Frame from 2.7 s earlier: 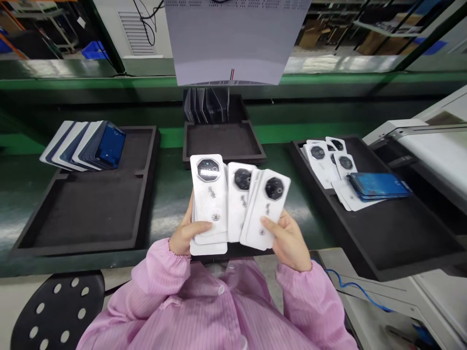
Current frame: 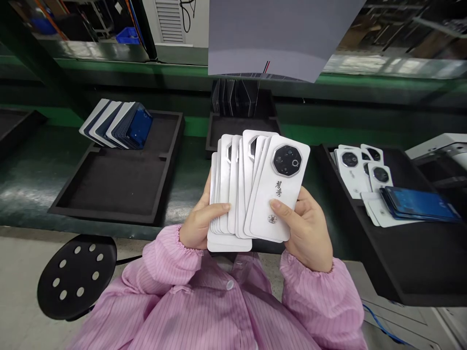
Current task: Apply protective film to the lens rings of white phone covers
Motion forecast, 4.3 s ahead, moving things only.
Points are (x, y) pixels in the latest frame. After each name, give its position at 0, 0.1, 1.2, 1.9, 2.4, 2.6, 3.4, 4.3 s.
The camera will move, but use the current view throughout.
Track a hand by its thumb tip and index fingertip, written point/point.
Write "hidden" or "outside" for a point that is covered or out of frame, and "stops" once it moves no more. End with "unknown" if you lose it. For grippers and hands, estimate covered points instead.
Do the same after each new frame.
stack of white phone covers: (244, 193) (245, 192) (248, 191) (227, 193) (230, 196) (245, 194) (246, 190) (248, 191)
left hand: (232, 203)/(213, 168) (236, 205)/(212, 168) (241, 215)/(215, 166) (222, 200)/(205, 165) (225, 205)/(212, 169) (235, 209)/(214, 170) (237, 204)/(209, 168) (235, 198)/(213, 168)
right hand: (275, 199)/(279, 183) (277, 196)/(282, 181) (283, 200)/(292, 186) (272, 204)/(287, 198) (305, 203)/(313, 193) (287, 201)/(297, 187) (283, 197)/(292, 181) (282, 197)/(292, 182)

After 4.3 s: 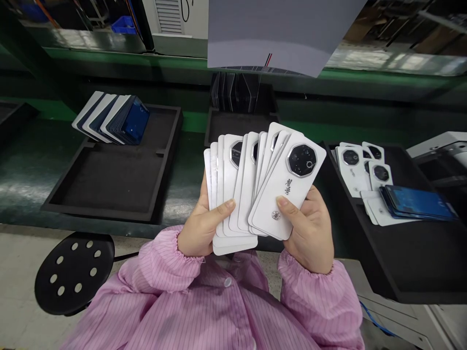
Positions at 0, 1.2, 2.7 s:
stack of white phone covers: (247, 190) (246, 198) (268, 183)
left hand: (234, 197)/(211, 165) (230, 193)/(222, 164) (216, 184)/(255, 180)
right hand: (282, 197)/(292, 181) (271, 199)/(275, 186) (283, 198)/(299, 183)

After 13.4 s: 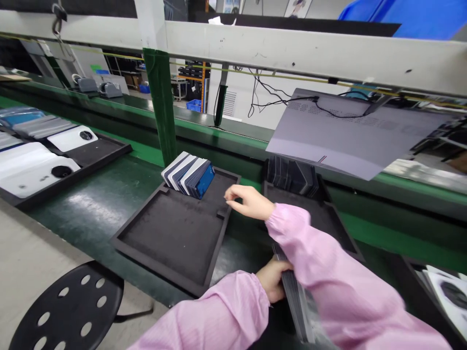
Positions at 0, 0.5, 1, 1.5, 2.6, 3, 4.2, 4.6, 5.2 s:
stack of white phone covers: (296, 297) (288, 282) (312, 287) (316, 278) (323, 297) (324, 300) (325, 303) stops
white phone cover with black lens ring: hidden hidden hidden hidden (325, 299) (330, 302) (335, 303) (342, 300) (339, 305)
left hand: (294, 253)/(302, 255) (286, 250)/(298, 259) (338, 331)/(302, 242) (326, 283)/(298, 244) (330, 296)/(327, 275) (329, 310)/(343, 302) (326, 308)/(341, 304) unknown
right hand: (229, 201)/(229, 202) (357, 273)/(362, 268) (290, 303)/(313, 256) (319, 310)/(303, 282) (337, 289)/(330, 261) (347, 284)/(360, 265) (373, 320)/(362, 321) (373, 319)/(365, 328) (358, 314)/(366, 295)

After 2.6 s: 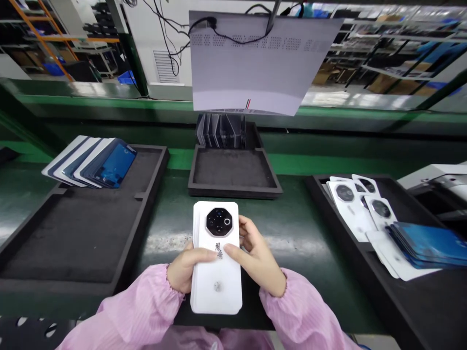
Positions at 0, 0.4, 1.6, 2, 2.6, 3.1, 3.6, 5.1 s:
white phone cover with black lens ring: (218, 259) (219, 261) (220, 261) (220, 258) (222, 262) (294, 219) (243, 245) (248, 237)
left hand: (218, 255)/(228, 232) (217, 269)/(238, 252) (214, 269)/(235, 256) unknown
right hand: (226, 245)/(230, 218) (238, 235)/(248, 213) (240, 267)/(234, 272) (240, 266)/(234, 277) (233, 265)/(236, 245) (308, 202)/(310, 201) (249, 220)/(248, 214) (242, 273)/(240, 289)

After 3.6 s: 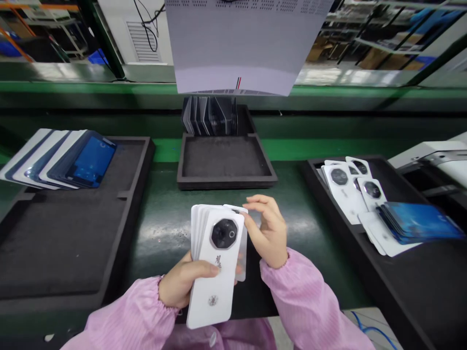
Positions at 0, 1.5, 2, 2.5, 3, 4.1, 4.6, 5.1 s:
stack of white phone covers: (213, 264) (216, 264) (217, 265) (206, 254) (206, 257) (209, 258) (209, 258) (213, 260)
white phone cover with black lens ring: (238, 243) (242, 234) (242, 233) (240, 238) hidden hidden hidden hidden
white phone cover with black lens ring: (216, 267) (219, 266) (221, 268) (285, 214) (238, 242) hidden hidden hidden
white phone cover with black lens ring: hidden hidden hidden (209, 256) (209, 259) (213, 259) (213, 259) (217, 262)
left hand: (220, 273)/(234, 254) (217, 282)/(234, 259) (215, 285)/(233, 259) (205, 266)/(227, 239) (207, 270)/(229, 242) (213, 276)/(226, 253) stops
right hand: (243, 215)/(242, 208) (237, 279)/(236, 295) (238, 263)/(231, 259) (300, 195)/(298, 196) (245, 214)/(246, 207) (234, 272)/(230, 282) (237, 271)/(229, 280) (231, 249)/(229, 242)

